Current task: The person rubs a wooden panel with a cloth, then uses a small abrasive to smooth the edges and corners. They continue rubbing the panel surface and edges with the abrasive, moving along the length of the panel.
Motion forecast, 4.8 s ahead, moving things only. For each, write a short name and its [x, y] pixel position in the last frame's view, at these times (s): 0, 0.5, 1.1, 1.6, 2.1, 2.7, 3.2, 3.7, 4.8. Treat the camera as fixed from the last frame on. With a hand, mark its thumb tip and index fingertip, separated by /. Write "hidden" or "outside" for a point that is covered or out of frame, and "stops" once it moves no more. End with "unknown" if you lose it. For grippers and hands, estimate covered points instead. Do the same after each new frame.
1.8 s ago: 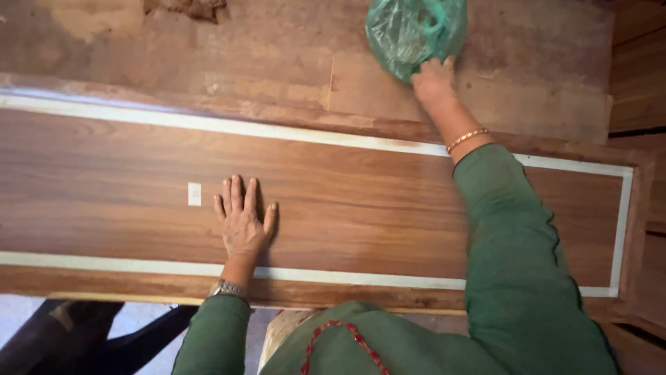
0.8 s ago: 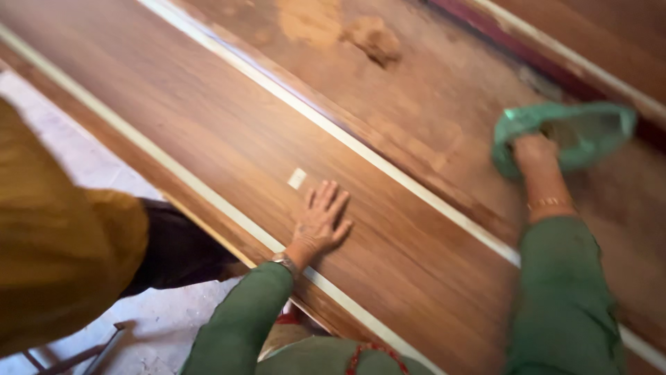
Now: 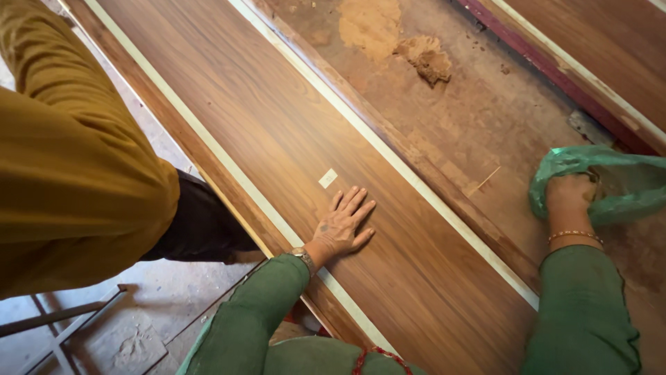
small brown lump of putty: hidden hidden hidden [602, 190] [586, 191] [592, 191] [639, 209] [326, 365] outside
left hand: [372, 231]/[372, 201] [369, 227]/[371, 197] [389, 231]/[388, 200] [378, 230]/[378, 201] [376, 231]/[376, 202] [378, 230]/[378, 200] [376, 230]/[374, 199] outside/[289, 374] outside
right hand: [558, 185]/[560, 182] [565, 195]/[574, 191] [599, 182]/[604, 181] [627, 184]/[607, 185] [587, 178]/[587, 179] [593, 174]/[598, 175] [659, 201]/[662, 187] [334, 359]/[330, 350] outside

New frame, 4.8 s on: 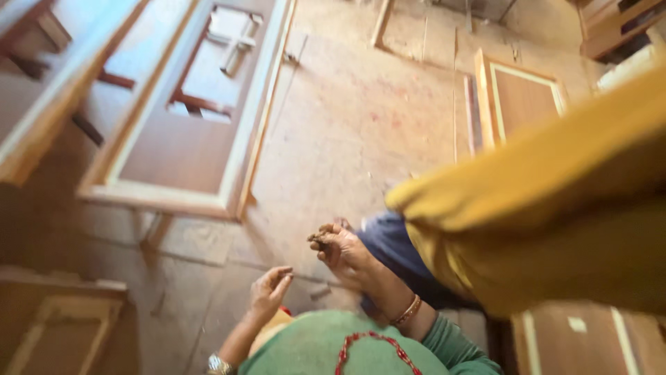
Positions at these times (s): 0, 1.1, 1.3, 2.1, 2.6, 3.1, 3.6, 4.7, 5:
small brown lump of putty: [319, 241] [292, 123] [296, 110] [367, 90] [380, 35] outside outside outside outside
left hand: [288, 274]/[289, 266] [211, 197]/[208, 191] [226, 180]/[222, 176] [296, 93]/[294, 88] [318, 14]/[317, 14] outside outside outside outside
right hand: [322, 233]/[322, 227] [287, 116]/[283, 114] [292, 107]/[287, 103] [366, 82]/[364, 81] [380, 30]/[377, 30] outside outside outside outside

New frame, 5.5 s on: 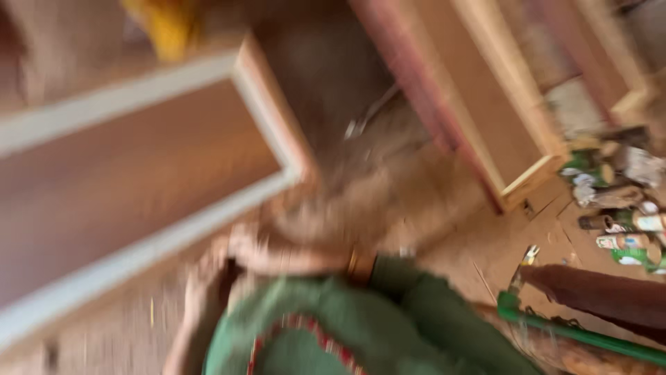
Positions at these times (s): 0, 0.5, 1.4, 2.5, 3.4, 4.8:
small brown lump of putty: [229, 260] [230, 223] [243, 207] [261, 223] [264, 214] [242, 241]
left hand: [223, 251]/[229, 243] [221, 223]/[229, 217] [227, 213]/[230, 205] [246, 229]/[241, 218] [251, 214]/[247, 205] [231, 234]/[225, 225]
right hand: [238, 247]/[224, 243] [240, 220]/[231, 213] [255, 203]/[247, 198] [270, 219]/[264, 215] [277, 211]/[273, 205] [326, 164]/[325, 166]

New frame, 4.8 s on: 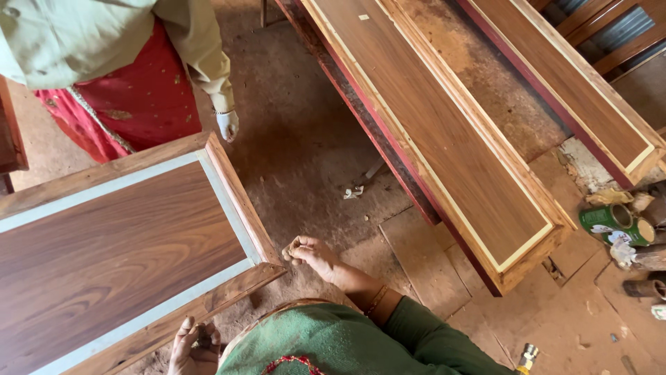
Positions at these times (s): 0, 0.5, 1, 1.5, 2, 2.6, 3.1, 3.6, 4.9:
small brown lump of putty: [204, 336] [200, 339] [179, 356] [154, 365] [129, 371] outside outside outside outside
left hand: [193, 328]/[188, 318] [188, 332]/[187, 327] [161, 349]/[163, 339] [141, 365]/[136, 358] [116, 370]/[112, 366] outside outside outside outside
right hand: [292, 251]/[290, 253] [286, 254]/[284, 257] [293, 255]/[295, 256] [317, 218]/[317, 230] [296, 230]/[294, 226] [271, 252]/[265, 249] [266, 258]/[259, 260] [270, 257]/[267, 259] [279, 265]/[266, 265]

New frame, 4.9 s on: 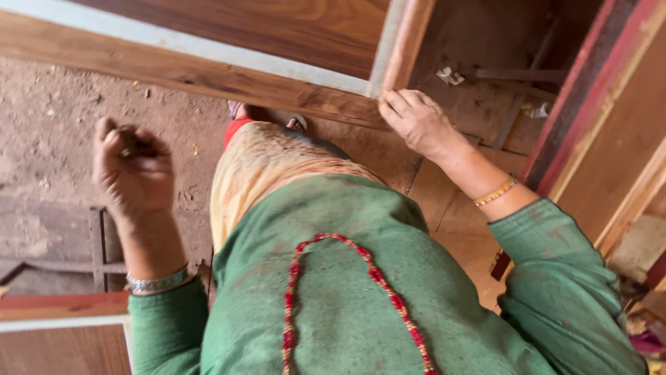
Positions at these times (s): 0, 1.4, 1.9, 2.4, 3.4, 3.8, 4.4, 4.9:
small brown lump of putty: [130, 142] outside outside hidden hidden hidden outside outside
left hand: [115, 132]/[104, 121] outside outside outside/[68, 1] outside unknown
right hand: [395, 119]/[382, 106] [408, 119]/[395, 111] [371, 155]/[399, 127] [355, 154]/[394, 135] [403, 157]/[412, 139] [377, 154]/[397, 132] [353, 154]/[377, 131] [373, 154]/[402, 132]

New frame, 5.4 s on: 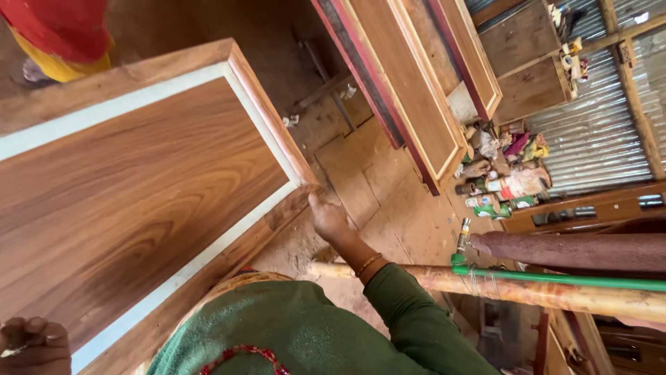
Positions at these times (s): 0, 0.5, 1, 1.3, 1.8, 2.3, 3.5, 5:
small brown lump of putty: [21, 340] [62, 308] [178, 268] [178, 273] [203, 277] [244, 267] outside outside
left hand: [4, 333]/[4, 337] [43, 302]/[45, 306] [172, 261]/[170, 252] [184, 266]/[180, 254] [213, 272]/[206, 263] [260, 264]/[251, 247] [21, 368]/[21, 360] outside
right hand: [318, 216]/[313, 197] [304, 225]/[301, 207] [233, 250]/[221, 233] [198, 272]/[181, 263] [225, 267]/[216, 263] [266, 262]/[260, 258] [316, 194]/[314, 193] [306, 201]/[307, 198]

